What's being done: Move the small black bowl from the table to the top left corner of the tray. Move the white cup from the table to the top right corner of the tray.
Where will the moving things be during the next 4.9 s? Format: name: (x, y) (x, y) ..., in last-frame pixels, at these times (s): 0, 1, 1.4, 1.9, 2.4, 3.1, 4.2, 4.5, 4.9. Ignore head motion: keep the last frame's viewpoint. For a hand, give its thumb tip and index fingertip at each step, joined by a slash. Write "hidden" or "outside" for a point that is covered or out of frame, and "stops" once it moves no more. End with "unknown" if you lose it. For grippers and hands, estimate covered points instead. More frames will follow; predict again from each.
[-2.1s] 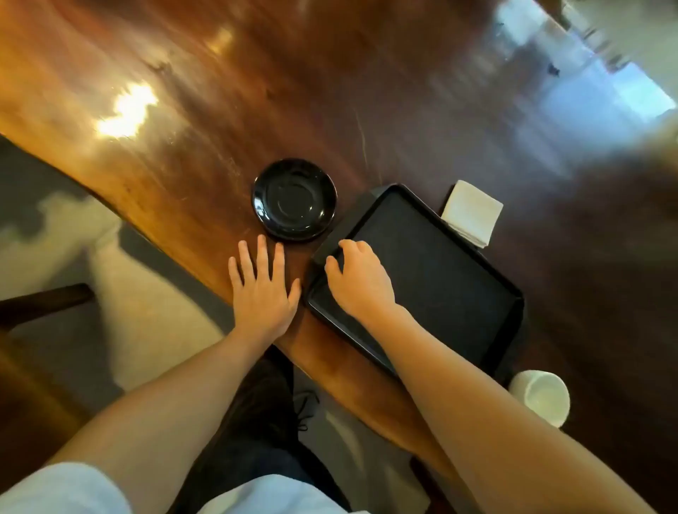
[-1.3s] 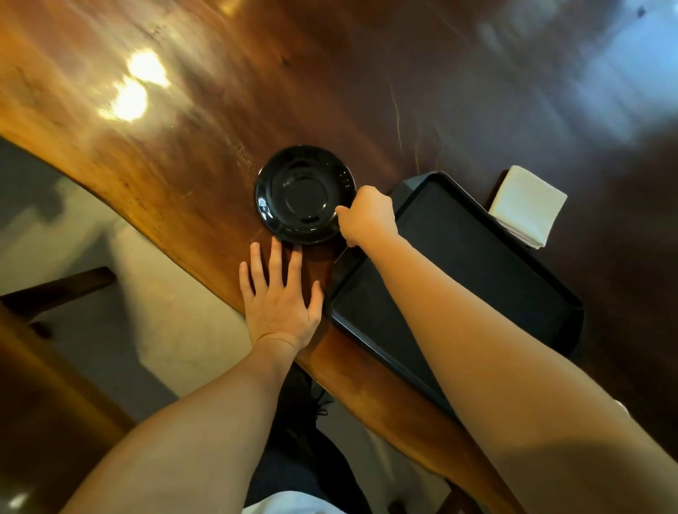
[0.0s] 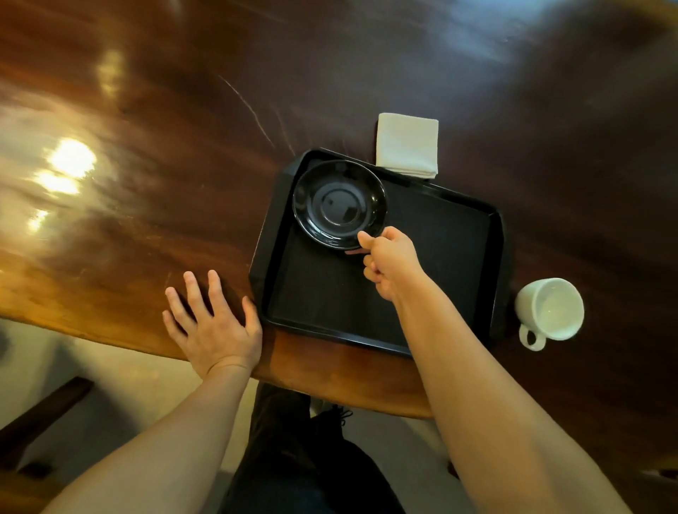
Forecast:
white cup with handle: (550, 309) (550, 309) (550, 309) (553, 307) (552, 310) (565, 295) (463, 233) stops
right hand: (363, 241)/(375, 245) (372, 249)/(371, 241) (476, 275)/(471, 273) (536, 324)/(558, 336) (545, 325)/(535, 335) (536, 316)/(531, 311) (458, 260)/(455, 262) stops

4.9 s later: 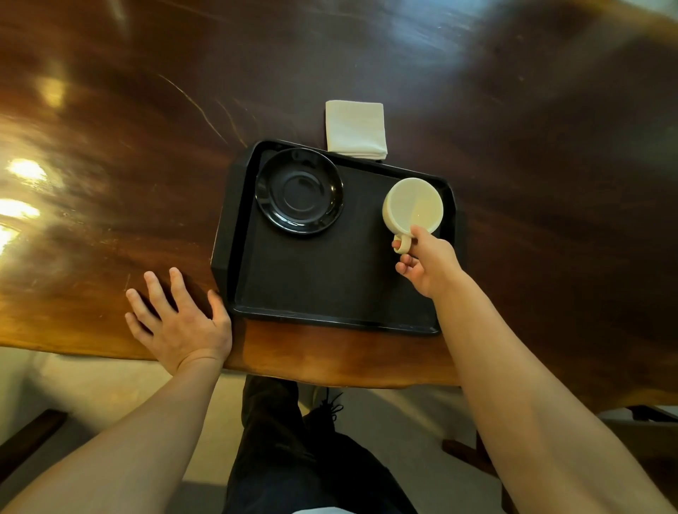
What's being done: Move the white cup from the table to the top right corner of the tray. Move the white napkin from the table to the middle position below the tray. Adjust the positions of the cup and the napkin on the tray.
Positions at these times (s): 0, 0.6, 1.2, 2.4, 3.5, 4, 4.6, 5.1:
folded white napkin: (356, 129) (356, 129) (356, 123) (361, 113) (350, 268) (347, 283) stops
right hand: (412, 230)/(408, 237) (397, 143)/(394, 141) (352, 132)/(381, 133) (358, 132)/(372, 125) (358, 283)/(360, 260) (353, 295)/(358, 279) (404, 257)/(415, 251) (407, 242)/(406, 240)

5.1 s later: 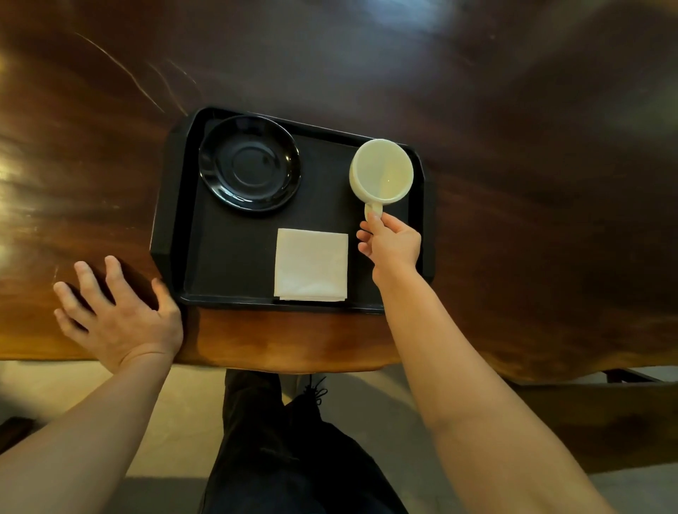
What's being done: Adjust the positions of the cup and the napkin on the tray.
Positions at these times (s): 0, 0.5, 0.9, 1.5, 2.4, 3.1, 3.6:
white cup with handle: (381, 173) (402, 162) stops
folded white napkin: (311, 265) (311, 265) (311, 265) (311, 265) (311, 265) (322, 232) (333, 235)
right hand: (371, 215)/(371, 214) (388, 198)/(388, 199) (389, 203)/(396, 209) (278, 206)/(283, 204) (319, 200)/(320, 197) (359, 232)/(357, 225) (368, 243)/(372, 235)

